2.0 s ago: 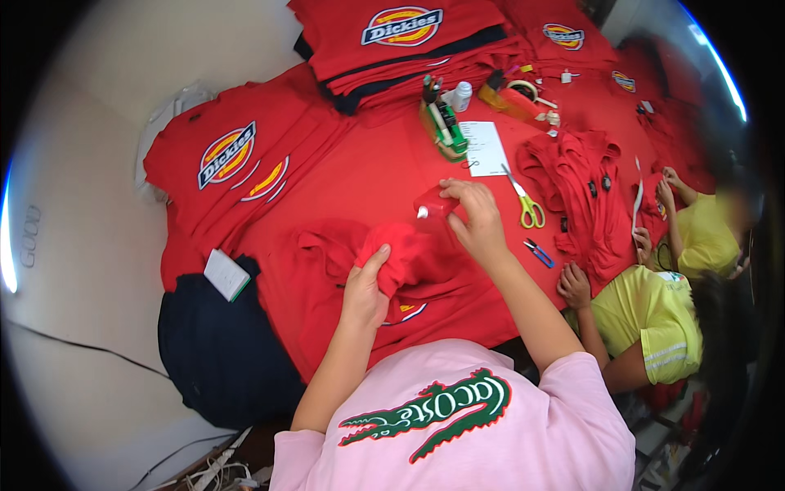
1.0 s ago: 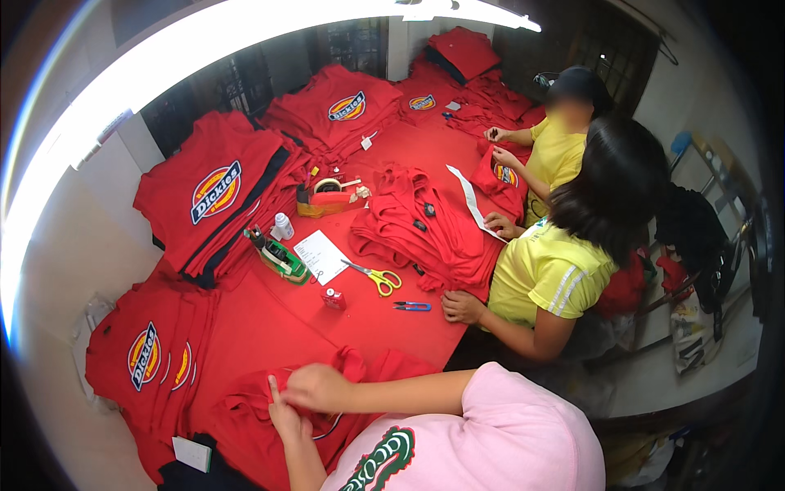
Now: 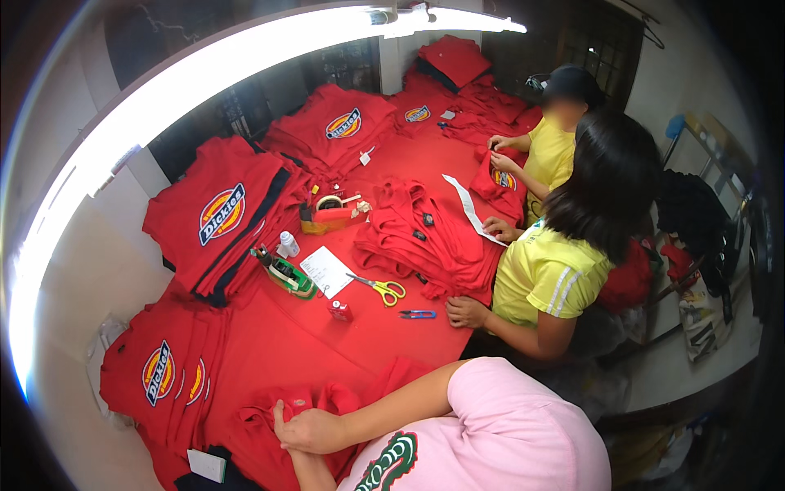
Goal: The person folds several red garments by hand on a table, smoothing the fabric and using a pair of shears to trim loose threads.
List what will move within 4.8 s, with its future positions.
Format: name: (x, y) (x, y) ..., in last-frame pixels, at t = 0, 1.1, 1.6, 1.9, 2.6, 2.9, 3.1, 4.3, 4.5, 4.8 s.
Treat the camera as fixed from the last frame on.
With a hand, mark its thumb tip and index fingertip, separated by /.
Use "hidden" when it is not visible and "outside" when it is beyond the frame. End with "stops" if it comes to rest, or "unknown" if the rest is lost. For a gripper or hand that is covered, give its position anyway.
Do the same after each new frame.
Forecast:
red sleeveless Dickies shirt: (294, 411) (291, 430) (293, 419) (281, 436) (289, 442) (289, 442) (282, 442) stops
left hand: (277, 401)/(286, 393) (280, 407)/(289, 400) (283, 396)/(286, 388) (286, 389)/(301, 390) (297, 387)/(318, 396) (296, 388)/(316, 391) (294, 392)/(314, 400) stops
right hand: (287, 430)/(295, 426) (296, 419)/(298, 415) (300, 381)/(301, 385) (290, 400)/(298, 395) (293, 393)/(302, 388) (296, 404)/(307, 399) (302, 421)/(311, 414) (296, 411)/(306, 406) (303, 425)/(315, 418) (304, 420)/(314, 415)

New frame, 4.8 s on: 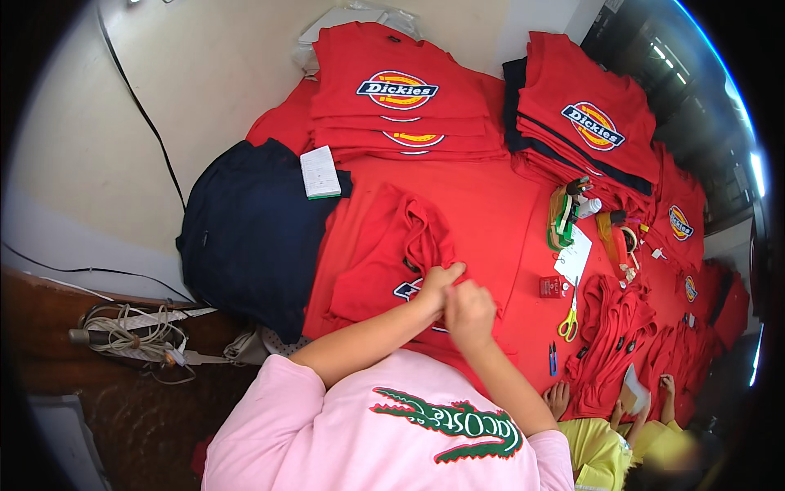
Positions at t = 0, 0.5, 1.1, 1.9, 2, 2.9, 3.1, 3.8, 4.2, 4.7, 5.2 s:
red sleeveless Dickies shirt: (402, 258) (423, 267) (442, 277) (417, 269) (418, 268) (417, 268) (423, 269) (445, 276) (457, 282) (432, 282) (459, 270)
left hand: (462, 265)/(463, 281) (452, 240)/(459, 264) (471, 262)/(475, 250) (472, 243)/(462, 268) (474, 251)/(466, 271) (466, 260)/(455, 280) (457, 256)/(461, 272) (464, 274)/(471, 259) (450, 232)/(456, 217) (333, 300)/(328, 299) (291, 223)/(296, 223)
right hand: (447, 288)/(456, 298) (488, 261)/(479, 277) (510, 272)/(495, 275) (476, 268)/(484, 278) (450, 289)/(459, 299) (457, 286)/(464, 294) (472, 267)/(473, 281) (503, 269)/(486, 272) (533, 264)/(522, 261) (503, 348)/(514, 336) (591, 314)/(592, 291)

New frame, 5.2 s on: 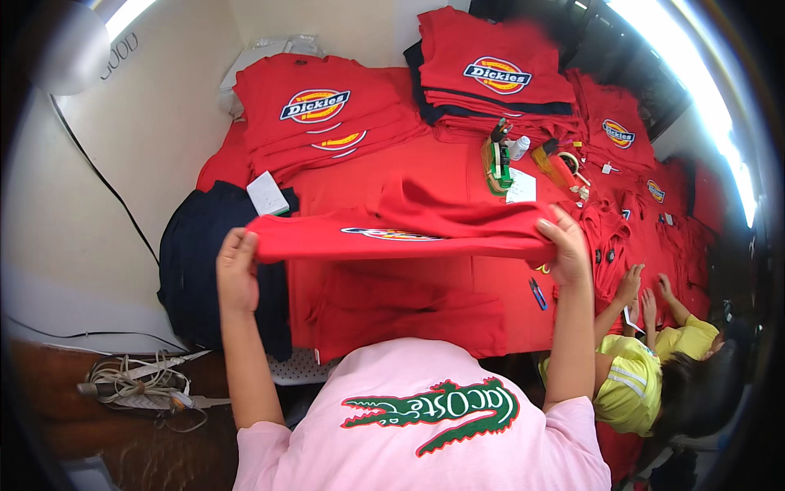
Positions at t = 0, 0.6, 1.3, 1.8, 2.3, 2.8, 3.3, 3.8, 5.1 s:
red sleeveless Dickies shirt: (405, 231) (450, 263) (542, 214) (525, 59) (505, 78) stops
plain red sleeveless shirt: (405, 313) (405, 313) (405, 313) (405, 313) (405, 313) (409, 311) (401, 303) (398, 288) (436, 404)
left hand: (248, 234)/(252, 233) (228, 217)/(229, 187) (240, 141)/(247, 126) outside (378, 208)/(382, 203) (342, 315)/(330, 298) (305, 244)/(304, 240) (358, 332)/(345, 325) (383, 328)/(384, 317)
right hand: (541, 225)/(535, 207) (620, 224)/(608, 213) (682, 168)/(674, 164) (642, 59)/(638, 54) (575, 162)/(571, 159) (470, 301)/(477, 294) (504, 262)/(500, 258) (479, 312)/(483, 319) (490, 396)/(484, 392)

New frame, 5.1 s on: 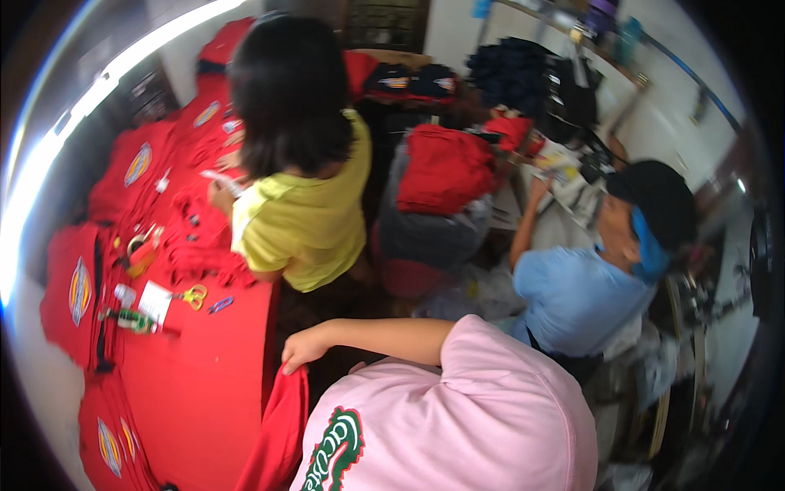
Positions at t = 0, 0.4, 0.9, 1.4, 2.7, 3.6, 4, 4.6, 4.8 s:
plain red sleeveless shirt: (276, 436) (224, 414) hidden (179, 430) (178, 406) (199, 422) (184, 437) (184, 438) (181, 445)
blue thread snips: (221, 304) (221, 304) (221, 304) (221, 304) (221, 304) (222, 298) (201, 300) (211, 317) (202, 346)
left hand: (233, 454)/(234, 446) (158, 454)/(160, 445) unknown
right hand: (287, 375)/(294, 373) (264, 321)/(261, 330) (131, 197)/(100, 216) (276, 335)/(280, 329) (141, 275)/(135, 262) (228, 296)/(220, 289) (209, 300)/(206, 298) (221, 322)/(213, 313) (212, 346)/(202, 338)

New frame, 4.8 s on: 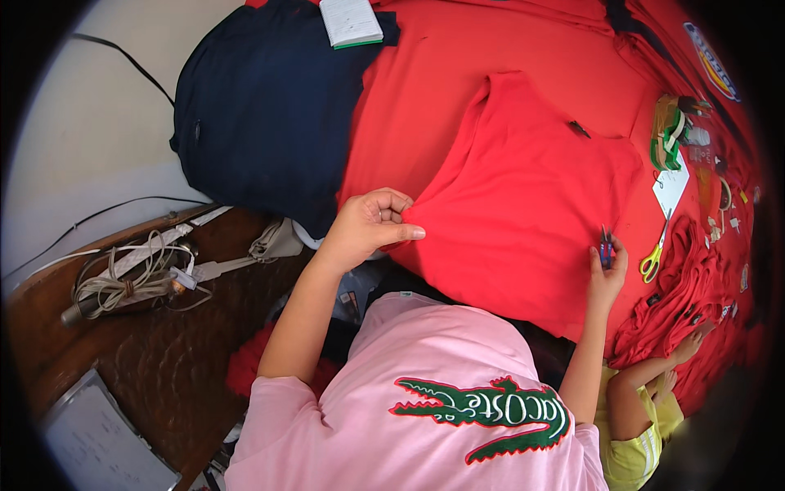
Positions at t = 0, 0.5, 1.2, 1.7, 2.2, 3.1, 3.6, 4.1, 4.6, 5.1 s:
plain red sleeveless shirt: (521, 215) (522, 216) (531, 207) (518, 189) (529, 196) (534, 235) (537, 244) (532, 246) stops
blue thread snips: (605, 248) (587, 243) (653, 200) (660, 175) (639, 211) (621, 277) (644, 308) (618, 288) (616, 287) (613, 280)
left hand: (417, 234)/(414, 214) (419, 237)/(412, 221) (489, 98)/(479, 91) (474, 47)/(455, 37) (610, 151)/(604, 137) (591, 234)/(598, 229) (600, 251)/(606, 240) (592, 253)/(598, 241) (588, 250)/(593, 230) (590, 251)/(595, 234)
right hand: (595, 249)/(609, 238) (582, 245)/(591, 234) (638, 182)/(634, 183) (643, 165)/(644, 164) (620, 207)/(621, 204) (603, 265)/(598, 260) (629, 288)/(631, 280) (598, 272)/(606, 263) (598, 270)/(600, 264) (599, 264)/(601, 258)

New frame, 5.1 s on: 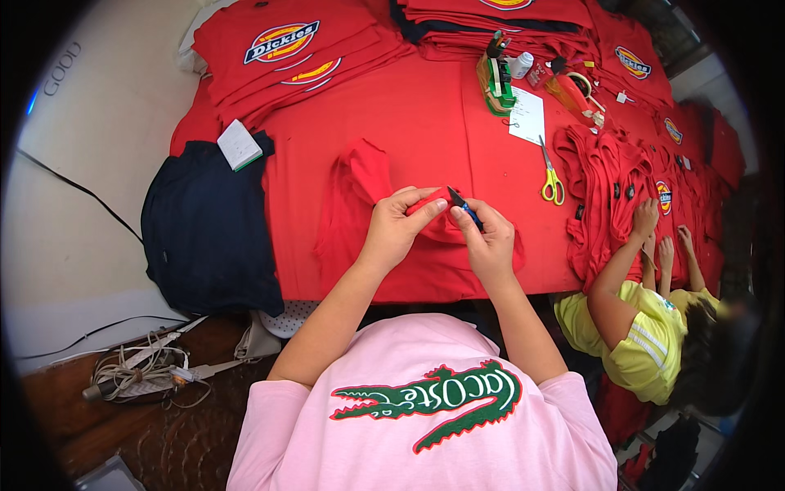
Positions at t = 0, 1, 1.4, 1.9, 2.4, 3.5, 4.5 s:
plain red sleeveless shirt: (411, 233) (412, 236) (427, 228) (417, 229) (415, 231) (417, 169) (424, 171)
blue thread snips: (465, 209) (481, 203) (525, 171) (533, 242) (549, 238) (550, 238) hidden
left hand: (441, 205)/(441, 193) (429, 207)/(430, 205) (369, 160)/(362, 153) (316, 267)/(316, 263) (324, 263)/(323, 263) (292, 256)/(293, 244) (335, 196)/(335, 184)
right hand: (457, 210)/(462, 206) (471, 211)/(471, 206) (510, 170)/(508, 170) (525, 236)/(526, 236) (536, 236)/(539, 235) (548, 245)/(557, 226) (520, 194)/(524, 178)

